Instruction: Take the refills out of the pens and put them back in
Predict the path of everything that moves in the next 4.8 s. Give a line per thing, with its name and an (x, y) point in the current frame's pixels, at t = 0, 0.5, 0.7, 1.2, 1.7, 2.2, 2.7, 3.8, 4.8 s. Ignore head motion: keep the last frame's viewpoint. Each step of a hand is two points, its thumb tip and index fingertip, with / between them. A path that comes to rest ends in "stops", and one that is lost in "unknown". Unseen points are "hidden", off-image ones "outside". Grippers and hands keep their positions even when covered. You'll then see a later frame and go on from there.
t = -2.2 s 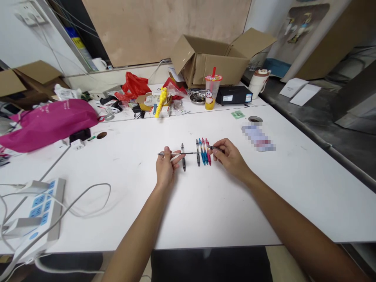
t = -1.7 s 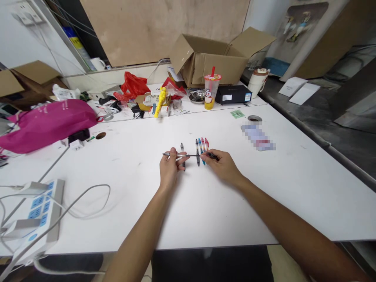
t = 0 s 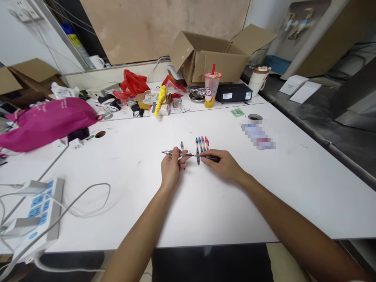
black gel pen: (190, 155) (191, 157) (189, 157) (188, 155) (188, 155) (187, 155) (183, 160) (180, 152) (187, 153)
black gel pen: (183, 153) (183, 153) (183, 153) (183, 153) (183, 153) (183, 153) (183, 153) (194, 151) (197, 149)
left hand: (177, 146)/(180, 152) (190, 152)/(187, 152) (188, 150)/(184, 151) (181, 148)/(184, 149) (184, 148)/(183, 150) (184, 149)/(180, 146) (178, 147)/(173, 144) (180, 158)/(180, 153) (190, 154)/(187, 152)
right hand: (202, 160)/(198, 157) (199, 161)/(198, 160) (199, 161)/(198, 160) (200, 158)/(201, 160) (199, 159)/(200, 162) (197, 161)/(198, 164) (203, 155)/(201, 153) (193, 165)/(190, 162) (197, 165)/(191, 158)

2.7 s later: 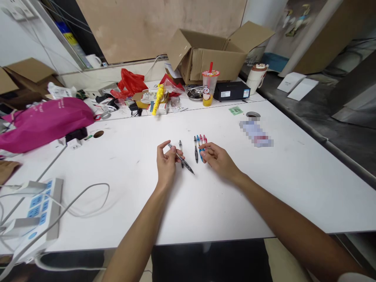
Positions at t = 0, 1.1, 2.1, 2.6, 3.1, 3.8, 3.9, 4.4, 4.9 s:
black gel pen: (182, 159) (179, 151) (186, 152) (181, 149) (185, 152) stops
black gel pen: (182, 151) (191, 149) (195, 149) stops
left hand: (176, 146)/(171, 143) (179, 157)/(178, 152) (188, 153)/(185, 150) (189, 153)/(182, 152) (185, 149)/(181, 148) (181, 147)/(179, 150) (181, 146)/(179, 151) (179, 145)/(183, 152) (170, 145)/(177, 151)
right hand: (201, 153)/(199, 151) (191, 164)/(189, 161) (196, 164)/(190, 157) (193, 160)/(193, 161) (195, 158)/(201, 169) (196, 156)/(195, 154) (197, 157)/(195, 153) (198, 156)/(196, 154) (203, 150)/(202, 148)

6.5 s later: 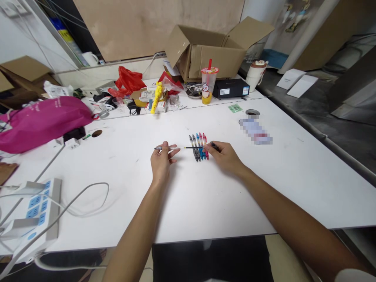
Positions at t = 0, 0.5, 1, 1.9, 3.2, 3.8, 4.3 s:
left hand: (166, 140)/(170, 146) (167, 140)/(170, 146) (168, 140)/(171, 146) (173, 142)/(174, 147) (181, 146)/(178, 149) stops
right hand: (205, 146)/(208, 155) (205, 145)/(206, 155) (202, 149)/(205, 155) (202, 152)/(198, 150) (196, 156)/(195, 153) (197, 156)/(197, 156) (196, 156)/(199, 162)

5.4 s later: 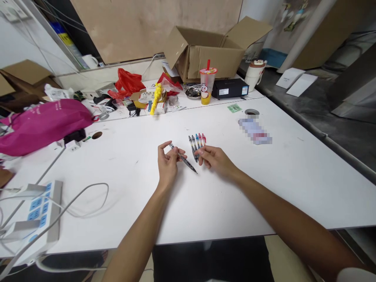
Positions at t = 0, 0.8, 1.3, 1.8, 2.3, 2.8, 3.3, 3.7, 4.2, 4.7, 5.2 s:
black gel pen: (193, 149) (193, 149) (193, 145) (186, 152) (187, 152) (188, 151) (186, 150) (179, 147) (186, 150) (185, 149) (187, 150)
left hand: (178, 147)/(172, 144) (187, 147)/(182, 143) (182, 137)/(178, 139) (179, 146)/(179, 147) (176, 147)/(176, 150) (177, 148)/(178, 151) (171, 149)/(173, 151) (162, 148)/(164, 150) (170, 145)/(170, 149) (161, 146)/(164, 147) (171, 145)/(172, 148)
right hand: (198, 151)/(196, 158) (196, 161)/(189, 156) (200, 151)/(193, 146) (196, 152)/(192, 160) (197, 155)/(195, 150) (197, 154)/(196, 150) (199, 152)/(197, 147) (210, 143)/(212, 141) (200, 151)/(199, 151) (201, 150)/(201, 150) (198, 154)/(199, 154)

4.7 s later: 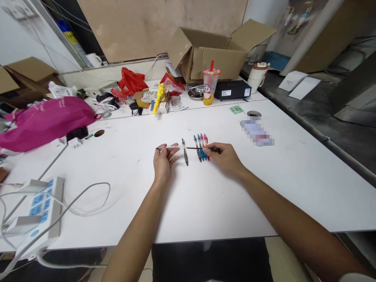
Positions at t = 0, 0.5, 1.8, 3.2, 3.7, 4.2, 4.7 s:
black gel pen: (187, 148) (190, 150) (191, 153) (188, 152) (188, 152) (187, 153) (189, 161)
left hand: (164, 145)/(166, 146) (173, 145)/(174, 147) (179, 146)/(180, 149) (181, 147)/(177, 146) (182, 147)/(179, 146) stops
right hand: (203, 150)/(203, 150) (200, 154)/(200, 154) (200, 157)/(194, 149) (199, 156)/(199, 157) (199, 155)/(200, 160) (196, 159)/(197, 162) (200, 153)/(199, 155)

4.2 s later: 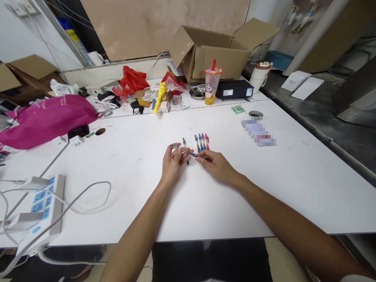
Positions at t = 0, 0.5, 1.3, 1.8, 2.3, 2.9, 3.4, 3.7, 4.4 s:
black gel pen: (188, 153) (190, 160) (187, 157) (190, 151) stops
black gel pen: (197, 146) (197, 146) (197, 146) (197, 146) (197, 146) (203, 146) (189, 150) stops
left hand: (183, 146)/(180, 146) (185, 148)/(179, 144) (184, 147)/(175, 139) (183, 149)/(185, 149) (182, 155)/(187, 150) (182, 151)/(185, 149) (178, 144)/(180, 143) (181, 145)/(181, 145) (180, 144)/(179, 149)
right hand: (197, 159)/(198, 162) (201, 153)/(200, 154) (194, 171)/(208, 177) (192, 159)/(198, 169) (202, 162)/(195, 151) (205, 147)/(198, 142) (205, 151)/(198, 148) (198, 156)/(200, 167) (201, 151)/(201, 147)

